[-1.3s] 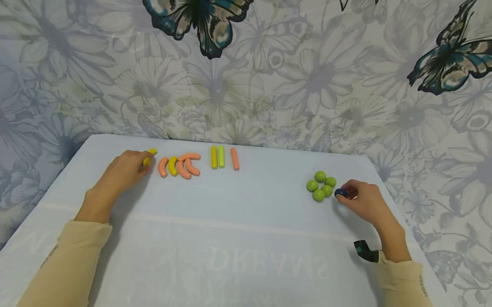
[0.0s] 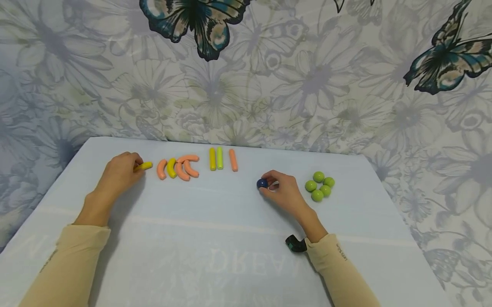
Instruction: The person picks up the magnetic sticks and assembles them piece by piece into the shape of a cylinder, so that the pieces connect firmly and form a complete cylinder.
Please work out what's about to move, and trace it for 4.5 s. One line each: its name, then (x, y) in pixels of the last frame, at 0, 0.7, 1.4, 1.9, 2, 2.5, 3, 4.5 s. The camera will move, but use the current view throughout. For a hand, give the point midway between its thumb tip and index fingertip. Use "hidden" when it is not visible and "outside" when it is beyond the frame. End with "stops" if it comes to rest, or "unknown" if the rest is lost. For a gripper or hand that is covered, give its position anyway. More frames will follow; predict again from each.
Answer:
yellow curved magnetic stick: (143, 166) (160, 161) (233, 175) (246, 184) (246, 184) (244, 186) (243, 185) (242, 192)
green magnetic ball: (318, 177) (318, 177) (318, 177) (318, 177) (318, 177) (318, 177) (318, 177) (273, 191)
left hand: (135, 168) (156, 163) (224, 178) (238, 184) (238, 185) (237, 188) stops
right hand: (255, 184) (255, 184) (255, 184) (253, 185) (252, 186) (255, 181) (302, 165) (262, 190)

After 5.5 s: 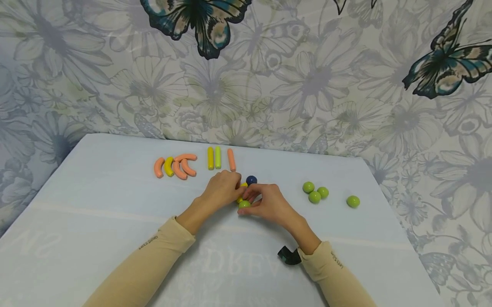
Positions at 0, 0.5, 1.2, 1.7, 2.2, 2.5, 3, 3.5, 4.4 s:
yellow curved magnetic stick: (241, 193) (243, 190) (250, 198) (255, 194) (266, 189) (267, 189) (265, 189) (262, 189) (257, 193)
dark blue magnetic ball: (251, 181) (255, 183) (265, 195) (265, 208) (265, 207) (265, 205) (265, 205) (263, 206) (258, 210)
green magnetic ball: (244, 206) (244, 208) (238, 210) (240, 193) (258, 181) (259, 180) (256, 180) (253, 181) (246, 185)
pink curved magnetic stick: (158, 167) (158, 167) (158, 167) (158, 167) (158, 167) (158, 167) (157, 166) (192, 157) (236, 184)
left hand: (234, 190) (237, 193) (243, 193) (204, 159) (151, 154) (151, 163) (152, 159) (190, 158) (229, 185)
right hand: (236, 207) (249, 184) (246, 195) (252, 195) (260, 189) (260, 187) (258, 185) (255, 186) (249, 190)

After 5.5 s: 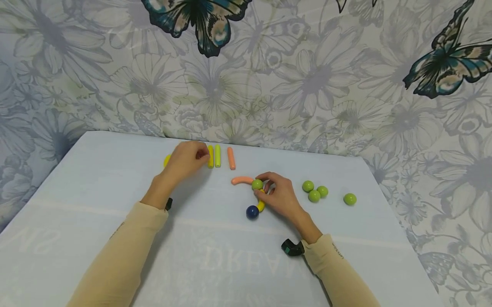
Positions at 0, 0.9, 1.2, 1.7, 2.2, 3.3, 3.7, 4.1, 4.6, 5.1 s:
yellow curved magnetic stick: (261, 205) (264, 197) (263, 200) (260, 208) (260, 208) (254, 211) (254, 211) (247, 210) stops
dark blue magnetic ball: (252, 212) (252, 199) (249, 201) (243, 207) (243, 207) (236, 207) (237, 208) (230, 206) stops
green magnetic ball: (258, 185) (269, 180) (271, 184) (267, 193) (267, 193) (264, 197) (264, 197) (260, 198) stops
pink curved magnetic stick: (242, 180) (258, 170) (259, 173) (260, 179) (260, 179) (258, 182) stops
yellow curved magnetic stick: (167, 160) (167, 160) (169, 165) (171, 158) (207, 166) (233, 192) (234, 192) (235, 192) (233, 185) (234, 185)
left hand: (203, 158) (158, 159) (162, 160) (167, 154) (203, 163) (230, 188) stops
right hand: (250, 186) (261, 179) (262, 180) (264, 184) (261, 180) (259, 182) (260, 181) (286, 168) (298, 181) (293, 180)

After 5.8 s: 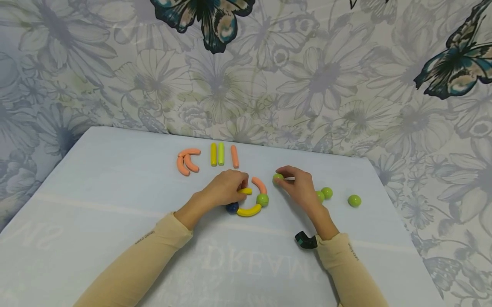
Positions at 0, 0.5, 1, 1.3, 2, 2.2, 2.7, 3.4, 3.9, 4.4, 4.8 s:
yellow curved magnetic stick: (249, 211) (248, 212) (245, 215) (244, 215) (235, 220) (236, 221) (238, 201) (245, 194) (249, 190) (253, 184) (258, 181)
dark blue magnetic ball: (232, 207) hidden hidden hidden hidden hidden (248, 187) (259, 188) (264, 187) (270, 184) (272, 182)
green magnetic ball: (262, 200) (263, 203) (262, 213) (262, 214) (250, 229) (250, 231) (244, 217) (241, 210) (241, 204) (243, 195) (246, 191)
green magnetic ball: (278, 178) (274, 179) (268, 182) (266, 186) (266, 204) (267, 207) (272, 207) (273, 215) (272, 216) (271, 212) (272, 209)
pink curved magnetic stick: (260, 184) (264, 188) (270, 199) (271, 202) (266, 221) (267, 223) (262, 220) (256, 222) (254, 218) (252, 211) (255, 207)
yellow curved magnetic stick: (245, 191) (247, 191) (250, 196) (250, 190) (255, 197) (255, 195) (261, 190) (269, 194) (274, 197) (276, 198) (278, 195)
yellow straight magnetic stick: (214, 153) (214, 153) (214, 153) (214, 153) (214, 153) (214, 153) (214, 154) (214, 154) (216, 159) (217, 158) (247, 169)
left hand: (238, 194) (246, 189) (248, 195) (243, 192) (250, 196) (251, 195) (219, 161) (208, 163) (205, 163) (210, 168) (238, 177)
right hand: (269, 176) (264, 178) (260, 181) (257, 184) (250, 192) (250, 194) (257, 192) (251, 188) (254, 188) (258, 183) (261, 181)

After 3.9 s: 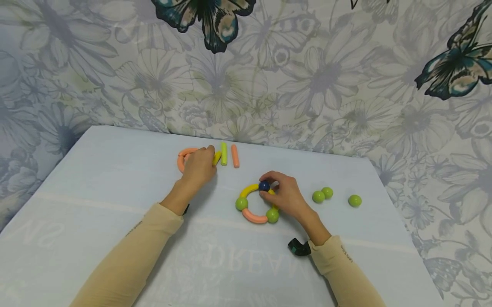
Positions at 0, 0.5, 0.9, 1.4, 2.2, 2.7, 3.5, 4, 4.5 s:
yellow curved magnetic stick: (249, 189) (253, 184) (257, 181) (259, 180) (260, 181) (261, 184) (264, 192) (271, 187) (279, 182)
dark blue magnetic ball: (264, 187) (270, 183) (272, 181) (272, 180) (273, 181) (278, 185) (278, 196) (279, 204) (282, 200)
green magnetic ball: (241, 204) (243, 195) (246, 191) (246, 192) (247, 191) (248, 191) (248, 193) (258, 183) (268, 177)
green magnetic ball: (272, 216) (271, 211) (273, 208) (272, 208) (272, 210) (269, 214) (255, 224) (252, 210) (254, 198)
pink curved magnetic stick: (254, 217) (252, 210) (255, 206) (255, 206) (254, 206) (252, 208) (243, 208) (246, 194) (254, 182)
yellow curved magnetic stick: (274, 197) (276, 198) (279, 195) (278, 195) (280, 196) (278, 209) (272, 220) (269, 215) (269, 207)
yellow straight magnetic stick: (217, 159) (217, 157) (247, 169) (249, 179) (250, 178) (251, 177) (252, 180) (262, 169) (272, 162)
lime straight magnetic stick: (224, 153) (224, 153) (224, 153) (224, 153) (224, 153) (229, 163) (227, 169) (226, 159) (244, 159)
left hand: (205, 163) (211, 167) (239, 176) (242, 188) (225, 166) (213, 171) (215, 174) (217, 164) (236, 162)
right hand: (254, 187) (259, 183) (262, 180) (262, 180) (263, 182) (261, 184) (254, 190) (262, 185) (270, 182)

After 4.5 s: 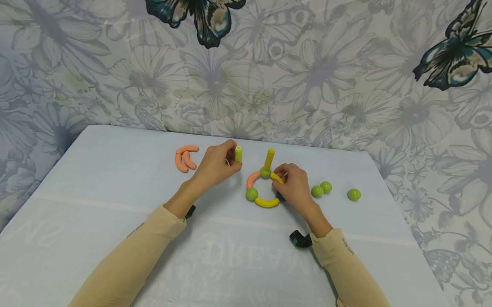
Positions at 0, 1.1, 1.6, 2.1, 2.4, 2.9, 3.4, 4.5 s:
green magnetic ball: (326, 187) (326, 187) (326, 186) (326, 186) (325, 184) (317, 172) (289, 187) (294, 176)
lime straight magnetic stick: (238, 155) (255, 179) stops
left hand: (233, 159) (249, 188) stops
right hand: (268, 178) (269, 179) (293, 167) (318, 181) (316, 184) (309, 173) (282, 186) (286, 172)

